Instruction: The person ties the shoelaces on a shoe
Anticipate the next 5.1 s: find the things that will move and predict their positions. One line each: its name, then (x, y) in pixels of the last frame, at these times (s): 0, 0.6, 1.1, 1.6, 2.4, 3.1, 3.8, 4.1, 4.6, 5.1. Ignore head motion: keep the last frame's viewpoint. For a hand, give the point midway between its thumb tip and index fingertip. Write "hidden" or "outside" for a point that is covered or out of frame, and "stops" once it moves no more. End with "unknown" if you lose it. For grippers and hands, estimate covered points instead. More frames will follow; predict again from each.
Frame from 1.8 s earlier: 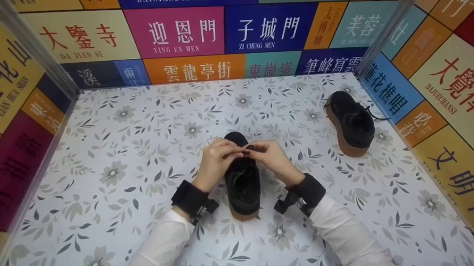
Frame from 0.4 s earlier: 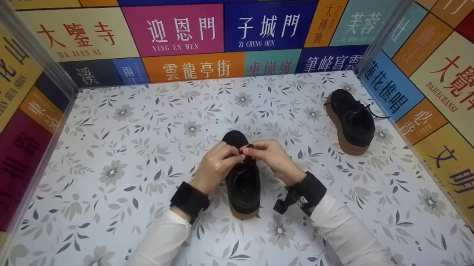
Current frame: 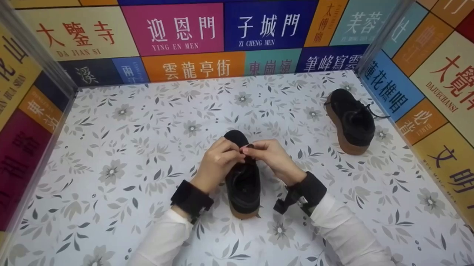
left hand: (249, 154) (246, 151) (247, 151) (247, 150) (248, 151) (247, 149) (247, 149) (248, 149) (248, 150) (254, 145)
right hand: (246, 147) (245, 147) (245, 146) (246, 146) (255, 152) (255, 152) (253, 154) (251, 150) stops

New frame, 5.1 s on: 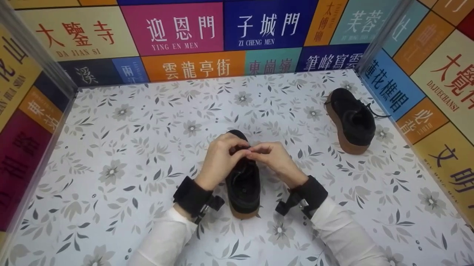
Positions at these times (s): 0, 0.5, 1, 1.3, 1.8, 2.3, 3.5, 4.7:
black shoe with brown sole: (242, 174) (242, 175) (241, 174) (241, 174) (240, 174) (240, 174) (240, 173) (198, 150)
left hand: (254, 144) (245, 143) (236, 146) (232, 149) (226, 156) (224, 163) (230, 169) (191, 148)
right hand: (249, 149) (254, 147) (260, 147) (264, 149) (267, 152) (268, 158) (261, 156) (213, 133)

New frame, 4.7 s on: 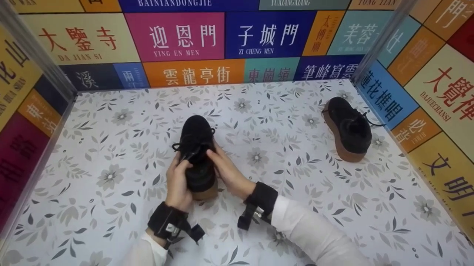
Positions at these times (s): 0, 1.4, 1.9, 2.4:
black shoe with brown sole: (198, 156) hidden (126, 145) (126, 146)
right hand: (213, 138) (174, 167) (181, 164) (204, 154)

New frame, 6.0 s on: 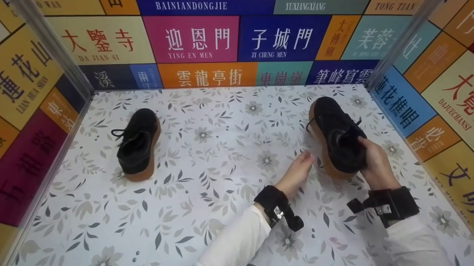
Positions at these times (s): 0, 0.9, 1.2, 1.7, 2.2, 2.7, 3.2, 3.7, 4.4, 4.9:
black shoe with brown sole: (338, 137) (288, 143) (269, 148) (245, 164) (247, 169) stops
left hand: (315, 150) (284, 144) (266, 147) (242, 161) (240, 171) (241, 171) (236, 163) (230, 154) (229, 149) (211, 140)
right hand: (357, 132) (311, 140) (292, 145) (266, 161) (267, 166) (267, 167) (265, 164) (264, 164) (269, 160) (266, 158)

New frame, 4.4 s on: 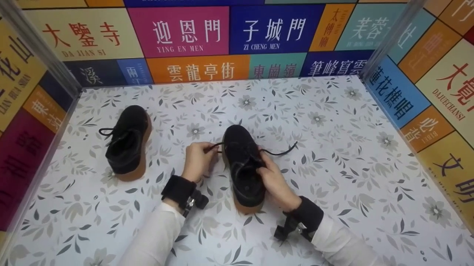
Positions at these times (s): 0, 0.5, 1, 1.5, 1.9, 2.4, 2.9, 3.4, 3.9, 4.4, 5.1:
left hand: (222, 145) (202, 136) (203, 147) (209, 149) (233, 157) (223, 141) (229, 120) (241, 111) (253, 112) (253, 112) (250, 121)
right hand: (262, 156) (259, 154) (259, 156) (265, 147) (271, 141) (265, 131) (259, 123) (249, 123) (247, 126) stops

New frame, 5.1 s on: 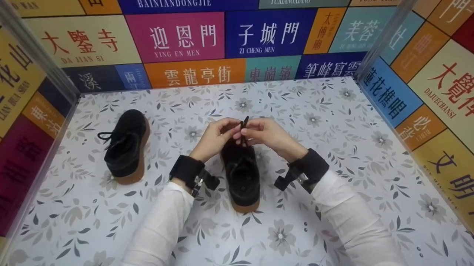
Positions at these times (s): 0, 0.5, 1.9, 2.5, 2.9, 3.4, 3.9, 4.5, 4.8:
left hand: (246, 122) (235, 118) (226, 142) (241, 146) (246, 153) (247, 155) (239, 142) (247, 150) (245, 147)

